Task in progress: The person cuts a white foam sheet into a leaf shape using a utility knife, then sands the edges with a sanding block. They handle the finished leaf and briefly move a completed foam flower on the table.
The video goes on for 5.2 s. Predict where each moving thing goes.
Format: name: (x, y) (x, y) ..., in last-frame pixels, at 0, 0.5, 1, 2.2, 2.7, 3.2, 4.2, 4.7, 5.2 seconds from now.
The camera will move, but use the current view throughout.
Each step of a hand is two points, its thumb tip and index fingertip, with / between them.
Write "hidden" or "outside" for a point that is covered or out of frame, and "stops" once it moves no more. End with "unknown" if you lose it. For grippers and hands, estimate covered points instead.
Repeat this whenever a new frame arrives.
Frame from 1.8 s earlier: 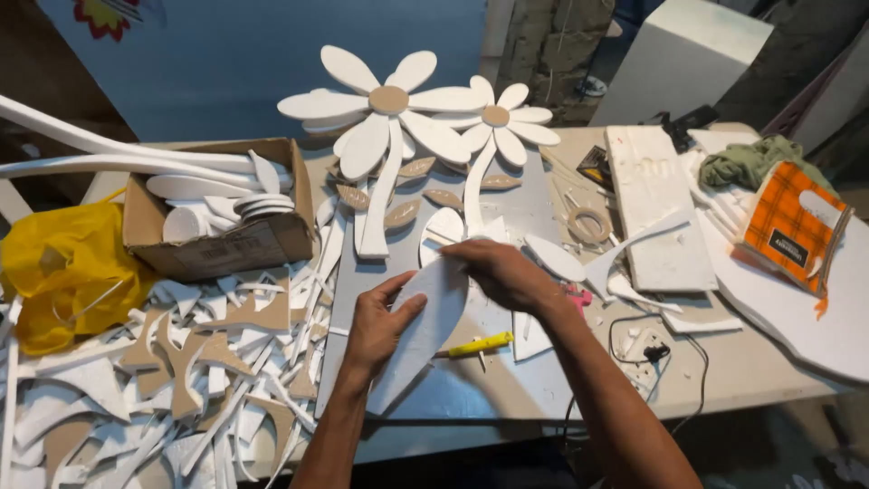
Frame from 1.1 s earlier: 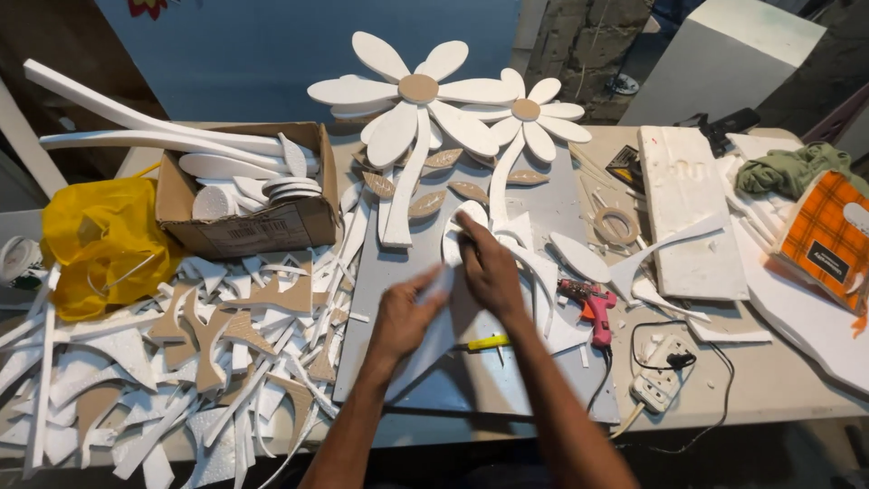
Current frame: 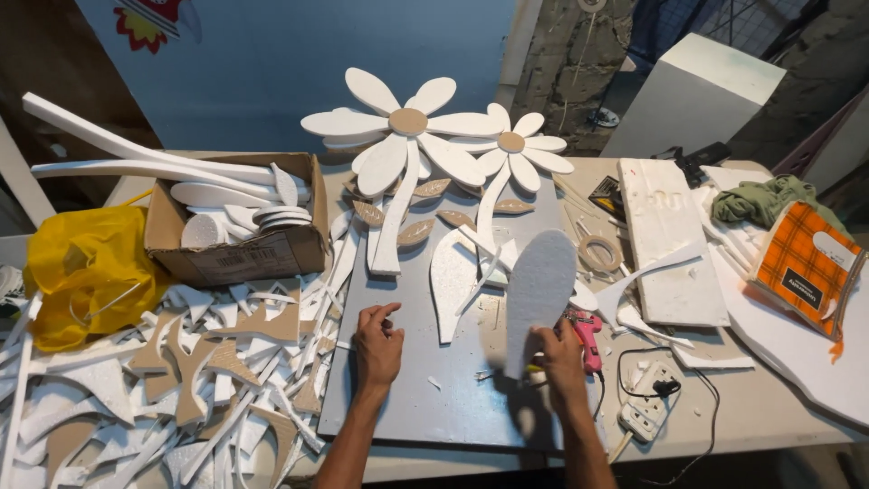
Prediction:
white foam leaf: (539, 296) (429, 357) (419, 353) (438, 280) (434, 278) (395, 276) (427, 296) stops
left hand: (397, 331)/(399, 304) (402, 331)/(402, 314) (400, 332)/(401, 336) (434, 363)/(426, 357) (421, 319)/(415, 310) (400, 315)/(399, 313) (399, 322)/(385, 306) (434, 318)/(411, 302) (648, 257)/(656, 240)
right hand: (537, 327)/(536, 320) (450, 379)/(447, 363) (446, 373)/(430, 371) (453, 311)/(470, 297) (437, 320)/(455, 303) (436, 322)/(437, 299) (504, 312)/(504, 293) (596, 290)/(602, 269) (718, 248)/(712, 247)

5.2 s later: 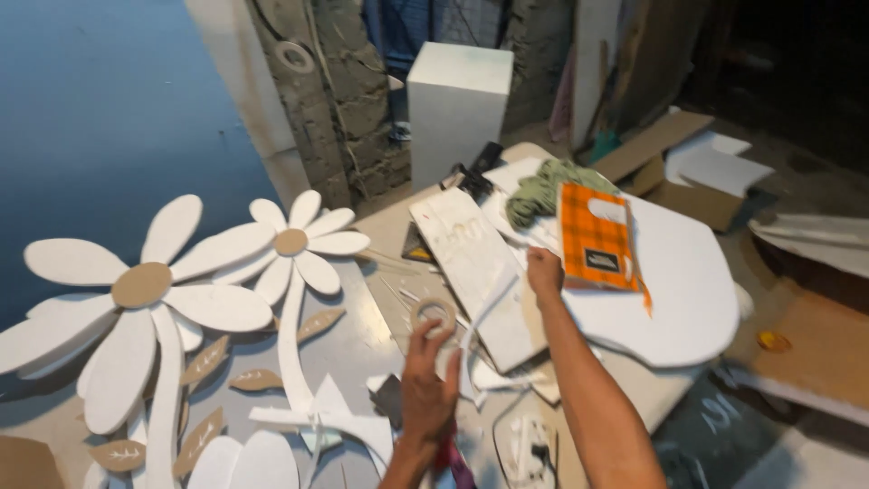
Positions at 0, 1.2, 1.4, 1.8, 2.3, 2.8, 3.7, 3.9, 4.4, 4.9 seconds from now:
large white foam sheet: hidden (409, 202) (393, 325) (293, 419) outside outside outside outside outside outside
left hand: (455, 352)/(453, 331) (340, 412)/(340, 393) (247, 418)/(295, 399) outside/(229, 485) outside outside outside outside outside outside
right hand: (530, 253)/(527, 251) (457, 221)/(457, 224) (389, 342)/(390, 334) outside (305, 478)/(316, 457) (322, 438)/(330, 417) outside (402, 481)/outside outside outside

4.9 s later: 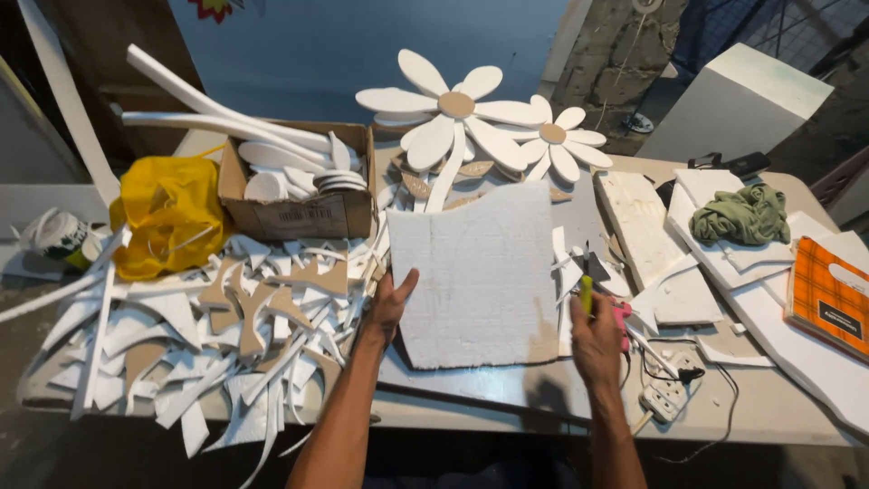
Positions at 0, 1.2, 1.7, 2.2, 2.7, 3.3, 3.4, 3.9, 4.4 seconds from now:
large white foam sheet: (475, 278) (483, 290) (484, 291) (489, 297) (489, 300) (491, 300) (490, 296) stops
yellow utility knife: (587, 289) (442, 220) (441, 223) (447, 233) (449, 244) (449, 252) (453, 259) (451, 257) (450, 286)
left hand: (428, 260)/(415, 254) (435, 276)/(426, 279) (430, 265)/(425, 266) (428, 277)/(423, 283) stops
right hand: (571, 302)/(577, 297) (458, 225)/(451, 226) (460, 228)/(454, 231) (467, 240)/(461, 241) (467, 256)/(469, 261) (472, 267)/(476, 275) (475, 274)/(477, 282) (470, 268)/(470, 278) (460, 300)/(466, 314)

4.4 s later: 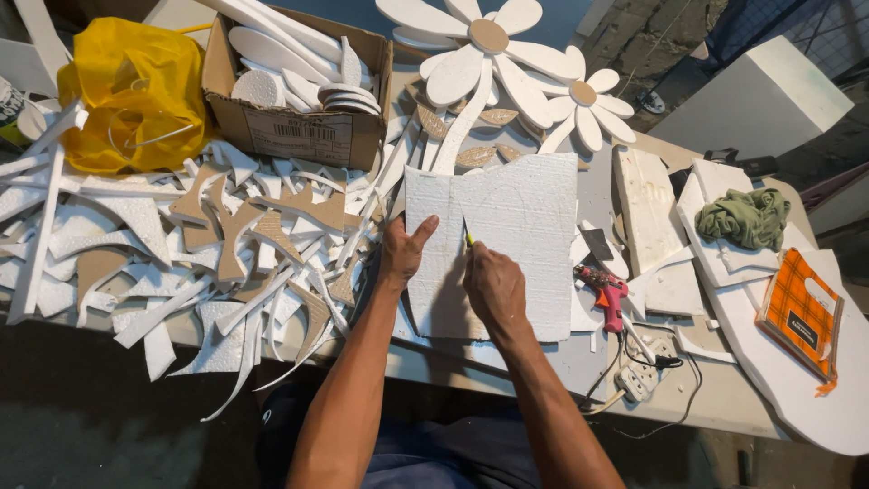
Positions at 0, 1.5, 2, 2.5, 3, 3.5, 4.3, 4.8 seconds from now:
large white foam sheet: (490, 249) (484, 206) (479, 206) (468, 211) (492, 196) (599, 211) (585, 212) (585, 212)
narrow curved white foam piece: hidden hidden hidden hidden (414, 232) (432, 230) stops
yellow utility knife: (468, 239) (467, 293) (496, 340) (514, 301) (554, 285) (546, 232) (471, 168) (472, 176)
left hand: (431, 225)/(422, 222) (435, 204)/(430, 194) (433, 205)/(432, 199) (423, 209)/(424, 204) (412, 214)/(418, 211) (450, 232)/(440, 209) (430, 233)/(423, 219) (427, 236)/(421, 223)
right hand: (471, 254)/(473, 270) (467, 312)/(468, 294) (497, 360)/(500, 346) (498, 288)/(502, 298) (532, 272)/(541, 268) (537, 241)/(540, 230) (483, 178)/(474, 181) (488, 188)/(477, 190)

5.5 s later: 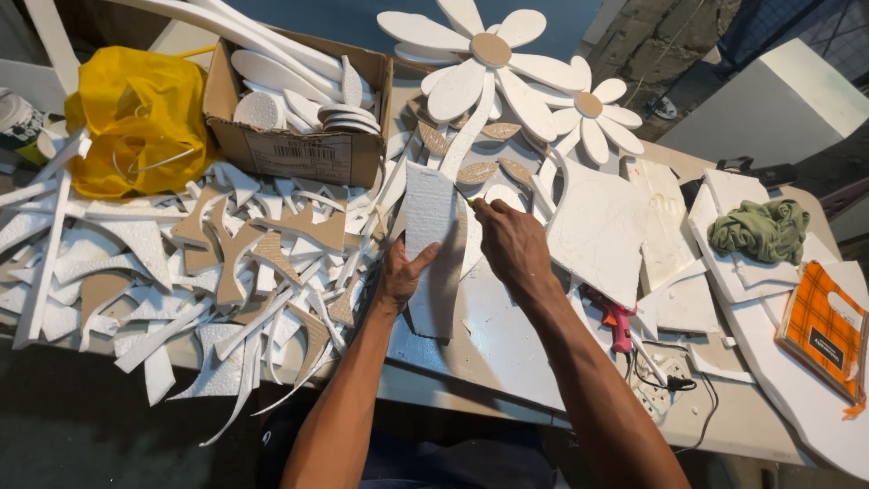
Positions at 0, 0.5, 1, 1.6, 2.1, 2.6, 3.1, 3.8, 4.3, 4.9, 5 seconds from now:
yellow utility knife: (471, 204) (467, 213) (465, 231) (461, 239) (458, 236) (456, 220) (456, 230) (457, 251) (454, 263) (453, 299) (453, 291)
left hand: (425, 257)/(418, 239) (433, 255)/(424, 236) (441, 253)/(423, 226) (436, 254)/(412, 226) (438, 253)/(415, 224) (435, 248)/(415, 221) (431, 248)/(415, 226) (435, 246)/(408, 220) stops
right hand: (487, 220)/(476, 217) (482, 231)/(470, 219) (479, 248)/(469, 239) (469, 257)/(464, 251) (469, 250)/(464, 248) (465, 232)/(459, 227) (463, 241)/(456, 240) (465, 261)/(458, 266) (461, 275)/(454, 282) (459, 313)/(455, 315) (461, 302)/(455, 306)

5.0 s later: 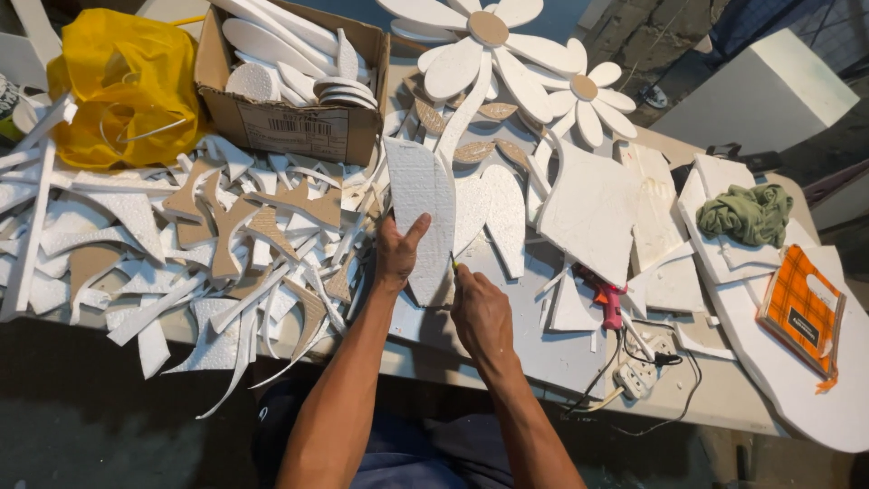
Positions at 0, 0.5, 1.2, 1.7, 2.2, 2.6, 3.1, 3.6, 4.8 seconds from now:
yellow utility knife: (455, 268) (454, 284) (475, 329) (461, 305) (459, 276) (459, 274) (461, 278) (461, 297) (459, 301)
left hand: (434, 224)/(406, 197) (426, 224)/(403, 202) (423, 210)/(401, 234) (422, 209)/(420, 211) (426, 212)/(409, 234) (429, 216)/(407, 195) (430, 217)/(404, 197) (423, 213)/(422, 220) (416, 208)/(407, 225)
right hand: (464, 278)/(457, 283) (461, 301)/(455, 294) (492, 362)/(479, 328) (474, 326)/(463, 305) (461, 296)/(459, 281) (464, 291)/(460, 282) (465, 292)/(458, 284) (467, 318)/(464, 295) (474, 331)/(462, 299)

